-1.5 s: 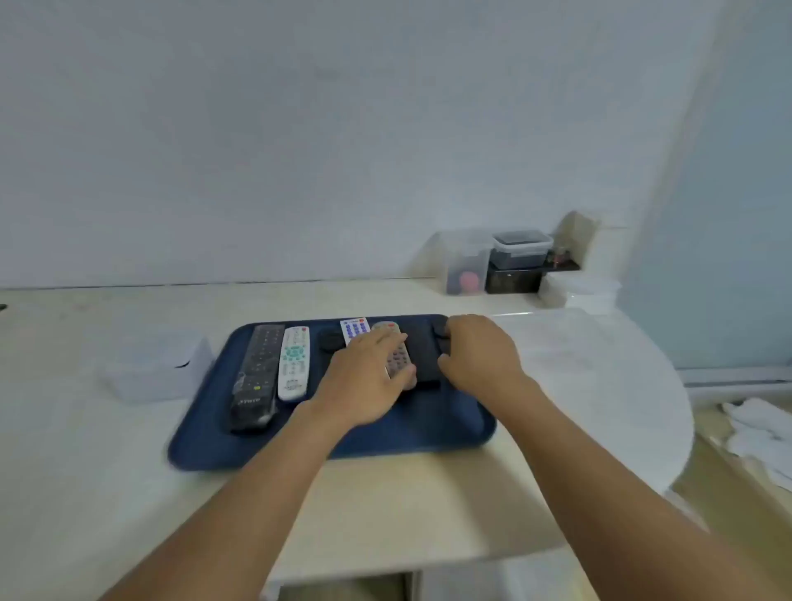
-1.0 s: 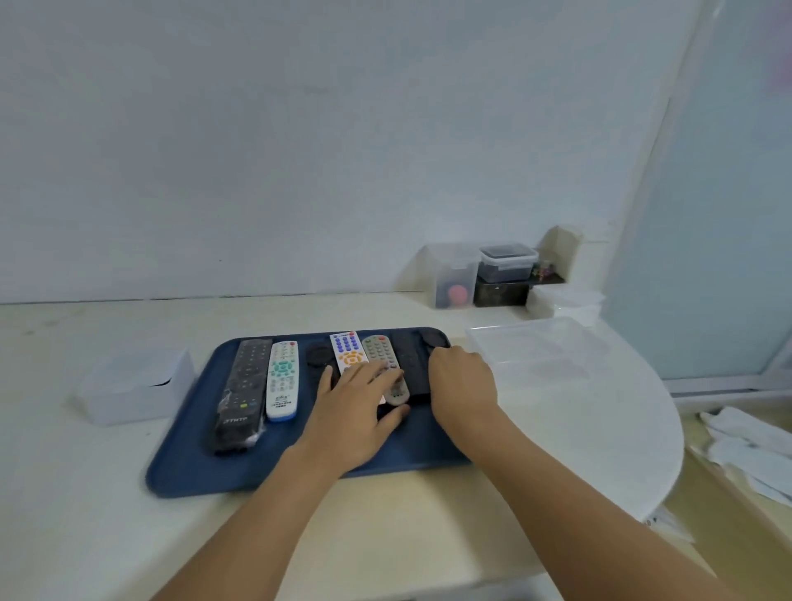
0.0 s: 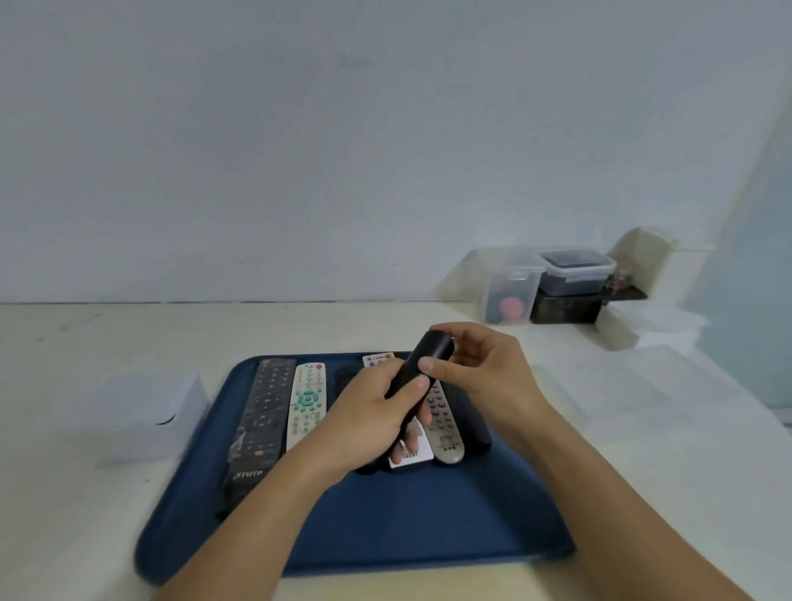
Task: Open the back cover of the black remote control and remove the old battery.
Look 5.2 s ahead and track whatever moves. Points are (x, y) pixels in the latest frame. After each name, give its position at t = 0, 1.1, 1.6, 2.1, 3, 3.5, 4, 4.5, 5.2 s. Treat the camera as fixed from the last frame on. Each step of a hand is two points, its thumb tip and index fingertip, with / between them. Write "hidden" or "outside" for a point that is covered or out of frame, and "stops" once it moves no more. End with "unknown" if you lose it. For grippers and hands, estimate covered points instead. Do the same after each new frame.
black remote with rounded ends: (408, 384) (372, 385) (403, 400) (412, 369) (396, 392) (384, 401) (372, 313) (374, 320) (375, 321)
curved black battery cover: (424, 356) (433, 416) (432, 437) stops
old reddish batteries: hidden (383, 350) (416, 367) (420, 377) (413, 358) (416, 374) (366, 387) (374, 386) (405, 390)
left hand: (425, 375)/(429, 383) (378, 346)/(390, 365) (405, 356)/(426, 380) (417, 363)/(422, 394) (405, 344)/(412, 369) (405, 346)/(427, 373) (366, 317)/(392, 308) (367, 323)/(391, 301) (375, 330)/(395, 305)
right hand: (422, 366)/(430, 334) (435, 375)/(447, 370) (424, 340)/(433, 332) (431, 338)/(428, 337) (424, 318)/(434, 307) (423, 317)/(421, 351) (381, 357)/(407, 369) (384, 360)/(391, 365) (381, 352)/(384, 358)

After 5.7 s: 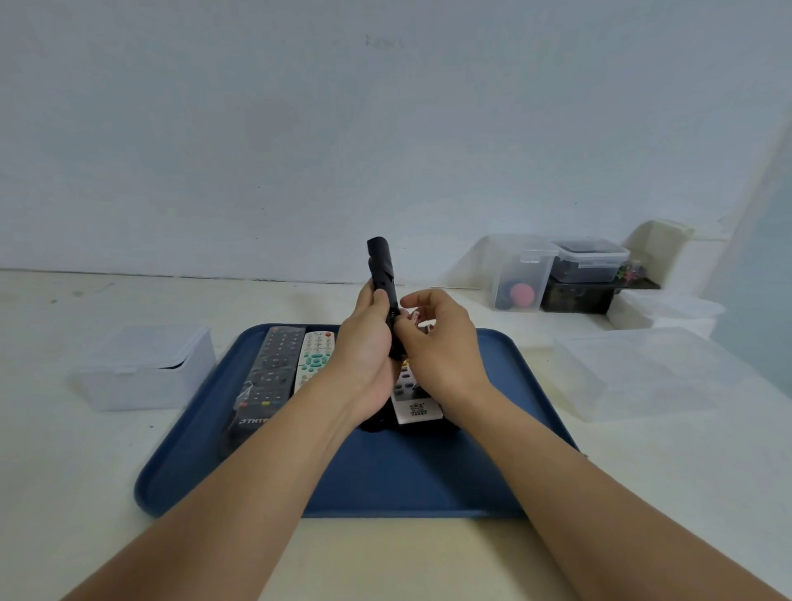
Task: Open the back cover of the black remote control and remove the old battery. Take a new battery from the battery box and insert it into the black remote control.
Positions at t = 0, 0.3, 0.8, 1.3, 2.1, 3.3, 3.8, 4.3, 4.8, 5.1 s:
black remote with rounded ends: (385, 288) (374, 288) (520, 268) (568, 304) (540, 308) (183, 233) (25, 319) (81, 330) (72, 322) (82, 323)
old reddish batteries: (413, 317) (454, 326) hidden hidden hidden (667, 396) hidden hidden hidden hidden
wide clear hinged box: (643, 372) (643, 372) (643, 372) (645, 362) (640, 356) (627, 367) hidden hidden hidden hidden
small white battery box: (148, 368) (148, 368) (148, 368) (148, 368) (148, 368) (148, 368) (92, 375) (111, 377) (124, 369) (105, 379)
left hand: (383, 292)/(394, 266) (368, 287)/(385, 280) (574, 334)/(530, 318) (626, 401)/(579, 341) (612, 405)/(566, 323) (224, 260)/(213, 268) (93, 326)/(86, 322) (149, 396)/(119, 333) (103, 389)/(111, 314) (95, 401)/(92, 310)
right hand: (402, 315)/(402, 303) (429, 297)/(420, 288) (616, 374)/(618, 316) (628, 388)/(655, 370) (622, 327)/(635, 342) (284, 343)/(270, 332) (124, 389)/(160, 346) (133, 291)/(181, 301) (195, 333)/(166, 316) (193, 342)/(177, 347)

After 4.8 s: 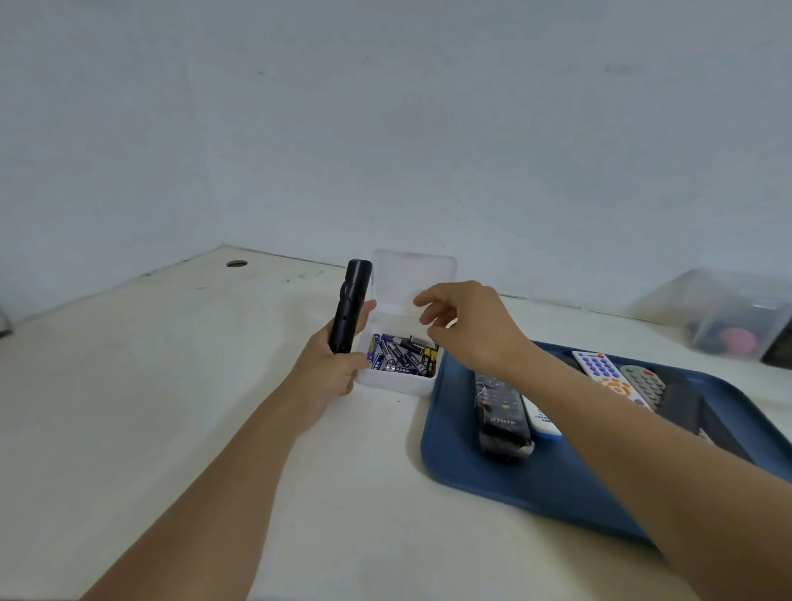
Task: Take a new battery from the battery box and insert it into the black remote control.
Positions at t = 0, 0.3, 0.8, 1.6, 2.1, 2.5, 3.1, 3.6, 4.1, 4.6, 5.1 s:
black remote with rounded ends: (350, 306) (362, 309) (363, 308) (366, 306) (365, 304) (366, 304) (368, 304) (369, 303) (370, 304) (370, 304) (362, 308)
new black and gold batteries: hidden hidden hidden hidden hidden hidden (413, 353) (430, 357) (423, 329) (435, 325) (448, 320)
left hand: (363, 363)/(375, 304) (361, 372)/(371, 300) (361, 368)/(370, 299) (361, 368)/(369, 299) (363, 363)/(369, 297) (363, 359)/(368, 296) (366, 359)/(371, 296) (365, 361)/(372, 296) (365, 360)/(368, 297) (365, 357)/(370, 297) (370, 344)/(365, 315)
right hand: (438, 331)/(416, 313) (435, 338)/(421, 340) (434, 354)/(429, 346) (418, 346)/(423, 338) (414, 350)/(421, 345) (407, 351)/(424, 347) (433, 353)/(438, 355) (414, 344)/(439, 351) (415, 308)/(435, 331) (432, 345)/(425, 343) (439, 307)/(439, 322)

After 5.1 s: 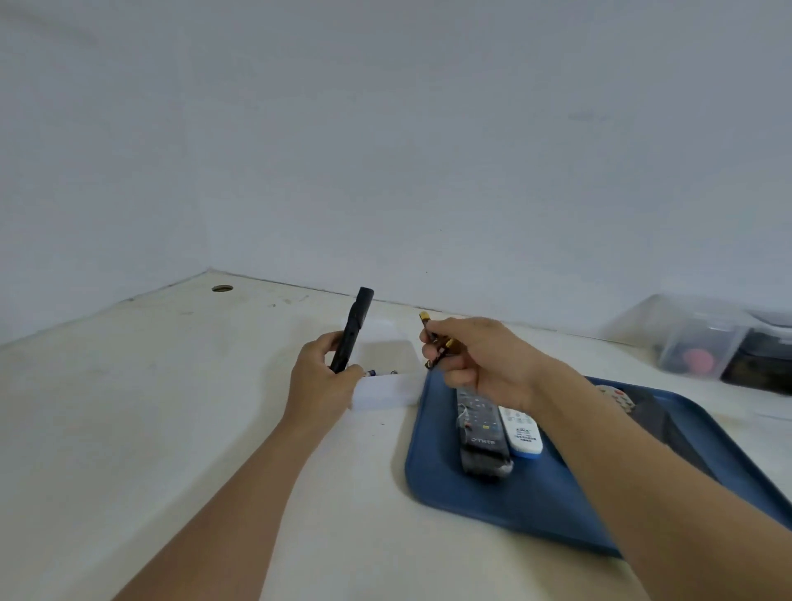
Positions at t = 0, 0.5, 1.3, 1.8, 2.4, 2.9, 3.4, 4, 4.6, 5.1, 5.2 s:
black remote with rounded ends: (351, 330) (537, 318) (615, 339) (602, 342) (577, 335) (578, 336) (566, 323) (579, 328) (599, 339) (588, 342) (588, 342)
curved black battery cover: (652, 418) (652, 418) (652, 418) (652, 418) (652, 418) (652, 418) (652, 418) (652, 418) (652, 418) (673, 428) (671, 426)
new black and gold batteries: (434, 341) (583, 335) (629, 377) (614, 365) (609, 364) (605, 364) (587, 364) (594, 361) (605, 376) (588, 367) (590, 367)
left hand: (359, 365)/(354, 337) (516, 303)/(547, 323) (604, 361)/(634, 342) (595, 356)/(627, 348) (578, 345)/(600, 341) (589, 356)/(598, 341) (576, 345)/(587, 328) (587, 358)/(603, 335) (606, 364)/(625, 344) (601, 373)/(606, 345) (604, 374)/(608, 346)
right hand: (426, 329)/(426, 343) (580, 322)/(563, 306) (630, 363)/(629, 359) (605, 367)/(611, 357) (587, 378)/(575, 366) (637, 347)/(640, 351) (608, 369)/(602, 373) (594, 386)/(599, 360) (611, 373)/(619, 361) (647, 448)/(635, 394) (643, 450)/(632, 400)

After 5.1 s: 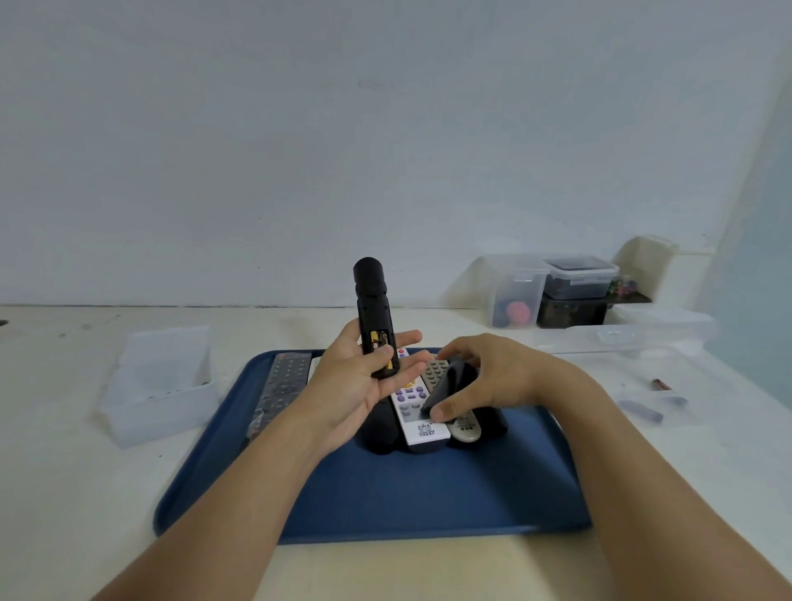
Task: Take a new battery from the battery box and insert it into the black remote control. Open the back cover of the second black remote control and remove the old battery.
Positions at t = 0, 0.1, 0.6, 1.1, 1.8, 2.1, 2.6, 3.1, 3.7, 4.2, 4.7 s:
black remote with rounded ends: (376, 317) (375, 318) (363, 310) (356, 302) (349, 306) (388, 342) (384, 326) (477, 338) (518, 411) (523, 418) (523, 418)
curved black battery cover: (449, 388) (446, 387) (416, 336) (385, 344) (370, 355) (395, 386) (386, 360) hidden hidden hidden hidden
flat rectangular black remote: (493, 421) (493, 421) (493, 421) (493, 421) (493, 421) (493, 421) (493, 421) (493, 421) (493, 421) (469, 385) (434, 287)
left hand: (391, 346)/(396, 317) (392, 347)/(398, 318) (373, 316)/(398, 311) (381, 320)/(397, 299) (365, 311)/(389, 309) (404, 332)/(422, 342) (383, 314)/(411, 335) (461, 366)/(445, 361) (475, 435)/(462, 393) (470, 433)/(438, 365) (418, 336)/(427, 335)
right hand: (432, 413)/(435, 360) (428, 416)/(433, 366) (407, 302)/(410, 343) (394, 320)/(382, 341) (367, 350)/(395, 333) (380, 435)/(406, 264) (373, 374)/(425, 251) (452, 320)/(468, 321) (493, 361)/(502, 348) (463, 397)/(484, 374) (447, 308)/(455, 299)

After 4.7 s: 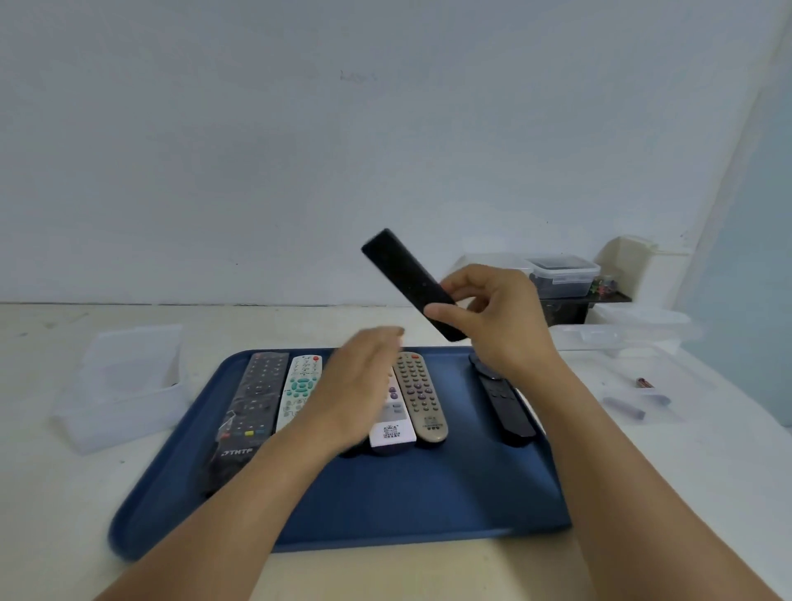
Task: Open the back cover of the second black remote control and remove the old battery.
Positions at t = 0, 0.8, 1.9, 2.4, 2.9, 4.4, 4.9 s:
flat rectangular black remote: (413, 284) (387, 368) (383, 369) (387, 345) (385, 346) (381, 333) (382, 337)
flat black battery cover: hidden (411, 325) hidden (404, 389) stops
left hand: (397, 334)/(408, 334) (401, 337)/(406, 351) (402, 332)/(416, 346) (395, 334)/(410, 357) (392, 330)/(402, 357) (393, 322)/(400, 351) (389, 333)/(396, 356)
right hand: (427, 306)/(436, 297) (393, 323)/(401, 311) (404, 306)/(410, 290) (405, 298)/(404, 292) (398, 298)/(394, 292) (406, 285)/(404, 301) (403, 294)/(403, 313)

